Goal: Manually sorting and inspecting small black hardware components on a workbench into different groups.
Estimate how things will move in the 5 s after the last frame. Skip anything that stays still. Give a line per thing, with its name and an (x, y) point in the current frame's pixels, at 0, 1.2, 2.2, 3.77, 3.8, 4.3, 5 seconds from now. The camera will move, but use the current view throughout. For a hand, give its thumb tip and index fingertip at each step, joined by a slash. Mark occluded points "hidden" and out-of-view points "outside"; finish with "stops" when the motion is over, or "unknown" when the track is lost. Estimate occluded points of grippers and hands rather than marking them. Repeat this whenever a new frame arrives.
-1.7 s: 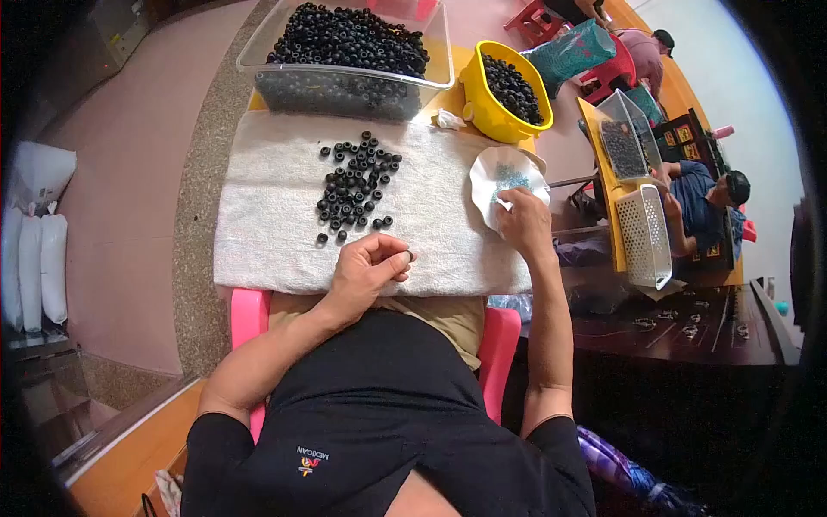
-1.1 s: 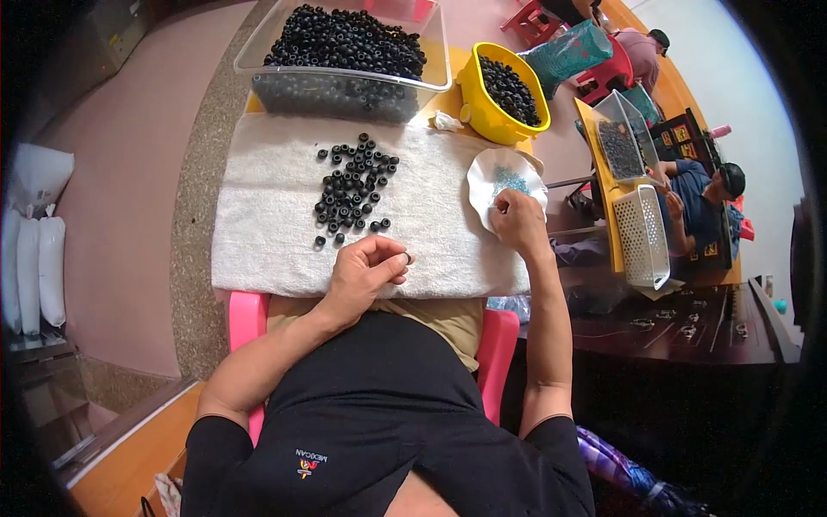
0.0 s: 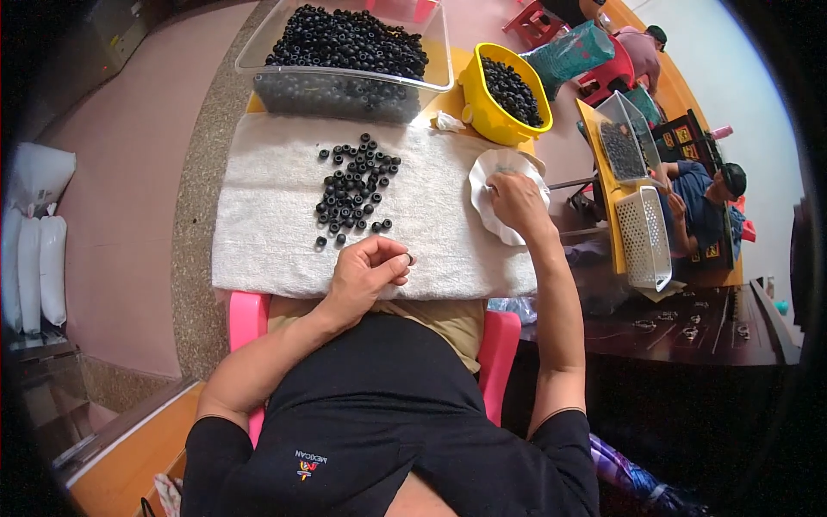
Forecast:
small black ring-shaped component: (410, 260) (416, 256) (413, 251) (437, 272) (438, 272) (433, 270) (429, 262)
left hand: (403, 259)/(405, 255) (404, 257)/(410, 250) (405, 252)/(410, 250) (429, 280)/(436, 270) (429, 280)/(437, 270) (427, 278)/(431, 269) (422, 270)/(424, 261)
right hand: (498, 192)/(491, 184) (425, 257)/(423, 251) (414, 261)/(413, 246) (365, 232)/(351, 216) (365, 232)/(351, 216) (369, 246)/(361, 224) (403, 209)/(394, 200)

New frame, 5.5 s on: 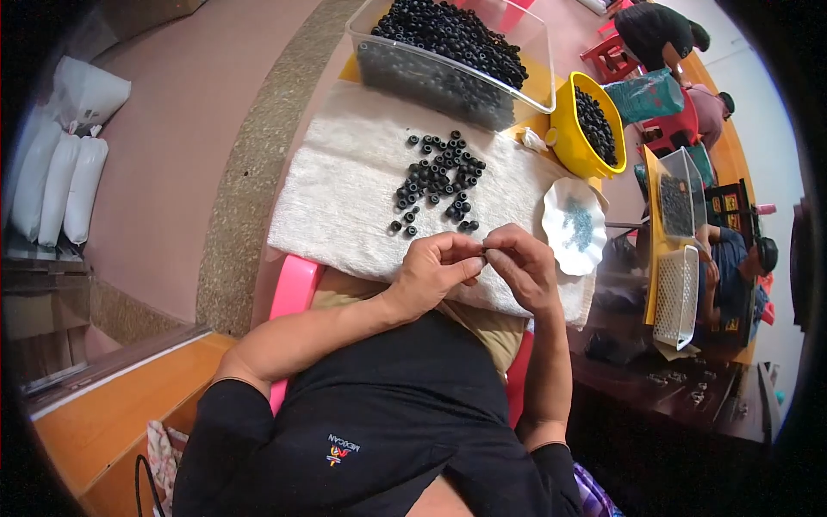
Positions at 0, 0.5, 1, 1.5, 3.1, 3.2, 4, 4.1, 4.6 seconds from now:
small black ring-shaped component: (485, 253) (487, 260) (486, 268) (484, 267) (481, 258) (481, 258) (526, 236) (570, 203) hidden
left hand: (478, 264)/(483, 251) (477, 260)/(480, 254) (479, 269)/(476, 264) (477, 267)/(472, 264) (472, 261)/(467, 260) (472, 261)/(466, 260) (472, 260)/(471, 260) (471, 261)/(471, 260) (483, 287)/(482, 284)
right hand: (492, 252)/(489, 246) (495, 257)/(492, 252) (494, 266)/(489, 261) (487, 271)/(485, 267) (475, 268)/(490, 246) (475, 268)/(490, 247) (526, 241)/(535, 225) (568, 208)/(575, 194) (481, 229)/(482, 211)

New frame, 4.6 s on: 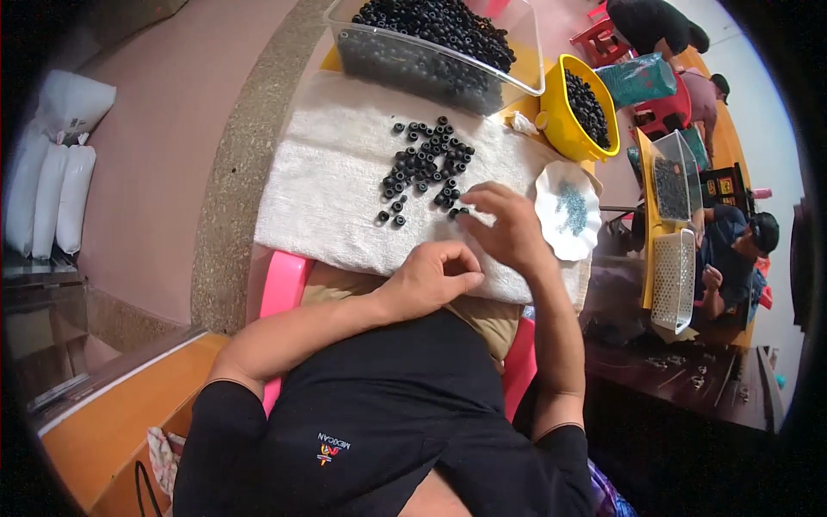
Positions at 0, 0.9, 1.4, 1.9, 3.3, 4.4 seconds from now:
small black ring-shaped component: (454, 213) (473, 249) (468, 250) hidden (470, 261) (470, 262)
left hand: (476, 277)/(474, 274) (468, 254)/(466, 247) (464, 254)/(460, 249) (466, 252)/(460, 252) (461, 251)/(469, 251) (463, 254)/(470, 253)
right hand: (472, 217)/(472, 199) (472, 259)/(479, 242) (469, 264)/(474, 246) (465, 265)/(475, 250) (566, 221)/(562, 210) (532, 244)/(530, 236)

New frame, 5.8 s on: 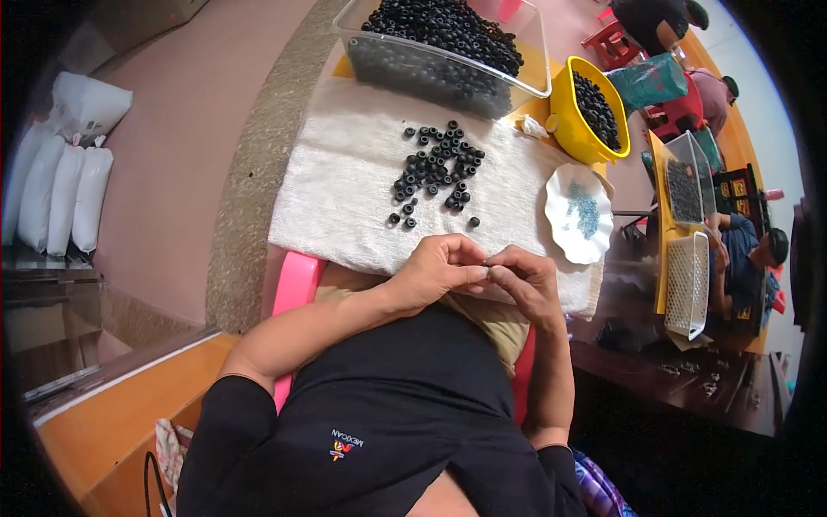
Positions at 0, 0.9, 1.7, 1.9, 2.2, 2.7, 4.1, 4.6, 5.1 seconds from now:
small black ring-shaped component: (487, 268) (508, 288) (501, 276) (494, 266) (488, 254) stops
left hand: (483, 270)/(485, 260) (501, 291)/(500, 281) (497, 283)/(496, 275) (491, 275)/(491, 263) (483, 262)/(483, 253) (482, 259)/(480, 250) stops
right hand: (493, 271)/(487, 265) (437, 223)/(437, 204) (477, 215)/(474, 201) (492, 217)/(485, 205) (495, 230)/(490, 224) (493, 252)/(494, 247) (487, 256)/(492, 245) (488, 269)/(498, 244) (480, 263)/(494, 243)

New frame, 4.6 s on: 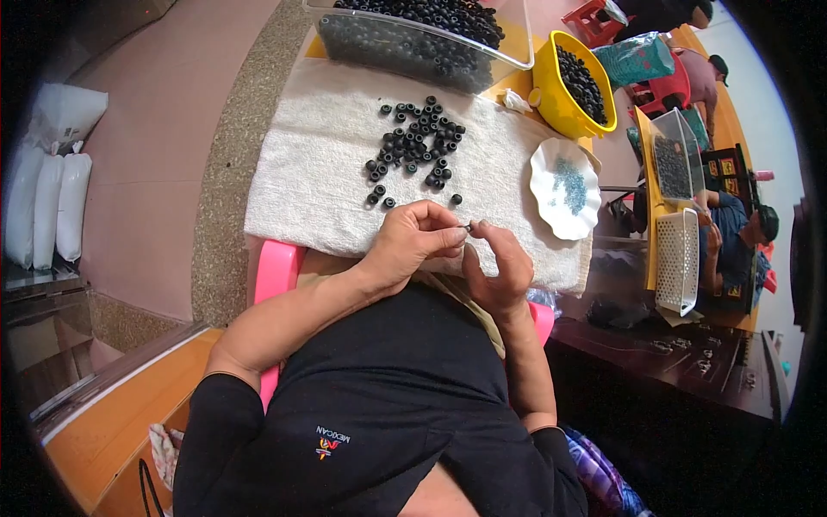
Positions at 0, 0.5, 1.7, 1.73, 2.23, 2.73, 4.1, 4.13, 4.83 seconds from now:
small black ring-shaped component: (446, 173) (446, 173) (446, 173) (446, 173) (446, 173) (457, 178) (465, 227) (465, 227) hidden
left hand: (459, 232)/(457, 227) (461, 237)/(459, 229) (464, 241)/(468, 232) (465, 241)/(468, 232) (473, 251)/(471, 248) (463, 236)/(461, 232) (457, 228)/(456, 225) (457, 228)/(457, 225) (458, 224)/(460, 232)
right hand: (473, 248)/(482, 222) (464, 242)/(478, 221) (602, 116)/(610, 103) (603, 113)/(611, 99) (463, 185)/(457, 170) (466, 189)/(462, 173) (456, 242)/(463, 226) (455, 242)/(463, 226) (558, 193)/(563, 186)

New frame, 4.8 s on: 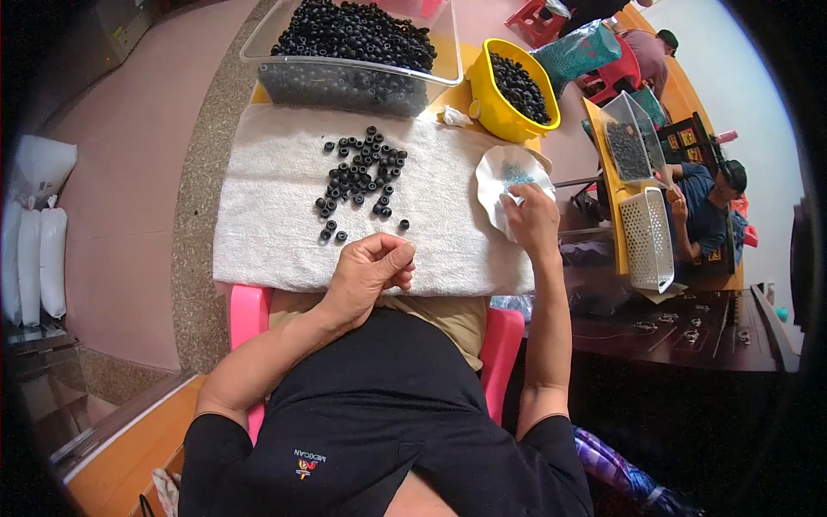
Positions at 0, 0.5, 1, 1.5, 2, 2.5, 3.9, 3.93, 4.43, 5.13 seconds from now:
left hand: (407, 247)/(411, 254) (408, 252)/(410, 257) (408, 253)/(410, 257) (408, 251)/(409, 257) (407, 252)/(411, 255) (413, 260)/(417, 253) (411, 264)/(411, 250) (411, 263)/(410, 250) (415, 274)/(415, 257) (416, 270)/(411, 256)
right hand: (508, 199)/(513, 190) (506, 197)/(507, 194) (504, 200)/(502, 195) (512, 202)/(511, 193) (521, 205)/(521, 201) (473, 235)/(474, 231) (421, 269)/(428, 258) (421, 269)/(428, 259) (422, 276)/(423, 266) (428, 273)/(430, 265)

